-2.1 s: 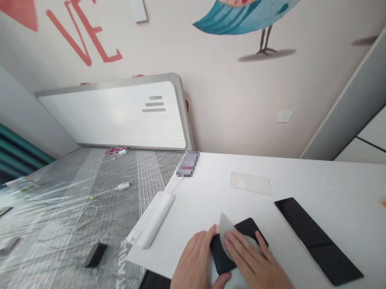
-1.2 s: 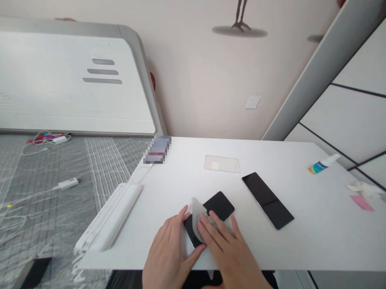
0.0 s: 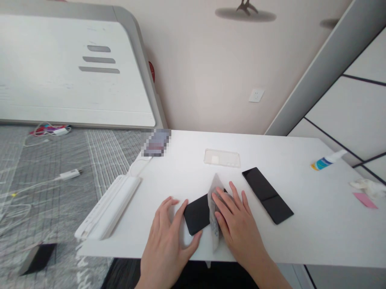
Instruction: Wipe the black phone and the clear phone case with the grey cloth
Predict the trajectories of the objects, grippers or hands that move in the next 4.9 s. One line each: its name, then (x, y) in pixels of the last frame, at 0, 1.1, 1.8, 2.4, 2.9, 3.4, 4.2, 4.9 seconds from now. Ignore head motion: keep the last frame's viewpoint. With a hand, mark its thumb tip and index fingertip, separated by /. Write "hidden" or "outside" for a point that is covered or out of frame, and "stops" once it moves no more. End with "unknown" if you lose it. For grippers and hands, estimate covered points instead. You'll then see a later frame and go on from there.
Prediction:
grey cleaning cloth: (215, 209) (201, 219) (219, 213) (228, 218) (325, 239) (217, 229) (240, 213) (244, 213)
black phone with rounded corners: (204, 211) hidden (187, 203) (193, 196) stops
clear phone case: (222, 158) (222, 158) (222, 158) (225, 158) (238, 220) (231, 229) (228, 230) (228, 231)
right hand: (219, 213)/(213, 194) (207, 217)/(197, 197) (229, 208)/(222, 200) (236, 222)/(225, 206) (318, 252)/(355, 250) (221, 278)/(219, 235) (223, 261)/(226, 222) (227, 256)/(229, 228)

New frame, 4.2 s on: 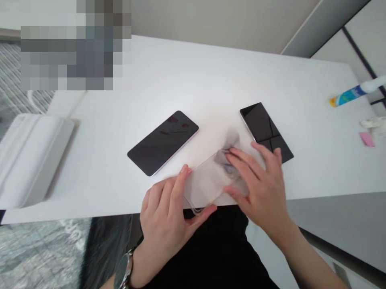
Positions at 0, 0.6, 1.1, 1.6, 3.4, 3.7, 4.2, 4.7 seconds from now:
grey cleaning cloth: (229, 161) (234, 160) (222, 171) (202, 184) (188, 191) (221, 169) (203, 184) (220, 169)
right hand: (204, 211)/(210, 171) (209, 206)/(213, 177) (213, 199)/(210, 182) (208, 204)/(200, 184) (206, 249)/(199, 191) (220, 219)/(220, 180) (209, 230)/(208, 181) (207, 224)/(214, 169)

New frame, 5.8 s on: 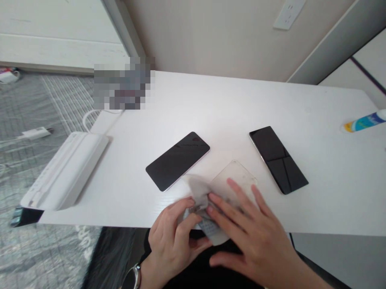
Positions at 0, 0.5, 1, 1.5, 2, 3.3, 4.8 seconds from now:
grey cleaning cloth: (208, 209) (232, 185) (215, 202) (331, 217) (275, 189) (214, 218) (233, 188)
clear phone case: (221, 199) (220, 200) (222, 195) (225, 202) (229, 199) (230, 194) (225, 199)
left hand: (217, 232)/(197, 217) (218, 232)/(197, 217) (215, 226)/(198, 216) (200, 226)/(196, 216) (227, 237)/(207, 185) (219, 224)/(202, 187) (225, 232)/(200, 187)
right hand: (217, 243)/(217, 195) (222, 246)/(225, 197) (221, 226)/(222, 199) (344, 220)/(322, 210) (289, 200)/(291, 191) (218, 275)/(220, 198) (218, 244)/(226, 181)

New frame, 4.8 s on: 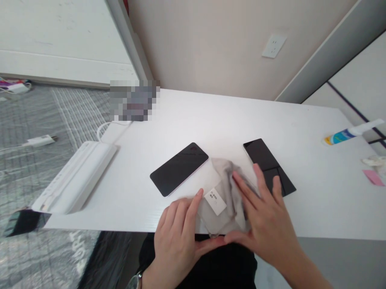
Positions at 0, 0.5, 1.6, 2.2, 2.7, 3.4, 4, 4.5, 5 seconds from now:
grey cleaning cloth: (229, 194) (232, 194) (230, 190) (227, 195) (217, 207) (205, 214) (252, 230) (224, 218) (240, 191)
clear phone case: (222, 204) (222, 205) (221, 206) (221, 207) (223, 207) (220, 204) (238, 244) (211, 204) (224, 202)
left hand: (223, 235)/(200, 192) (226, 235)/(200, 191) (225, 234)/(200, 191) (218, 227)/(201, 191) (206, 229)/(207, 202) (200, 224)/(201, 203) (218, 252)/(238, 242) (214, 219)/(213, 234) (203, 212)/(205, 208)
right hand: (216, 248)/(223, 188) (236, 227)/(243, 175) (217, 265)/(219, 198) (216, 258)/(220, 193) (195, 283)/(194, 219) outside/(197, 211) outside/(256, 207) (204, 263)/(204, 225) (265, 188)/(249, 189)

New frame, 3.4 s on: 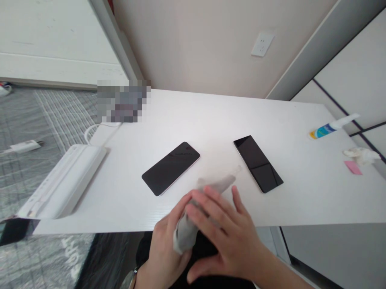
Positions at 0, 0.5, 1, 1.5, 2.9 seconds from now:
grey cleaning cloth: (196, 210) (235, 220) (213, 212) (230, 187) (205, 195)
clear phone case: (211, 201) (224, 235) (201, 200) (215, 198) (208, 205)
left hand: (193, 221)/(192, 200) (206, 244)/(224, 232) (205, 214)/(204, 229) (195, 209)/(196, 204) (199, 211)/(201, 216)
right hand: (186, 282)/(188, 207) outside/(239, 199) (193, 255)/(193, 219) (252, 182)/(239, 185) (199, 235)/(203, 184)

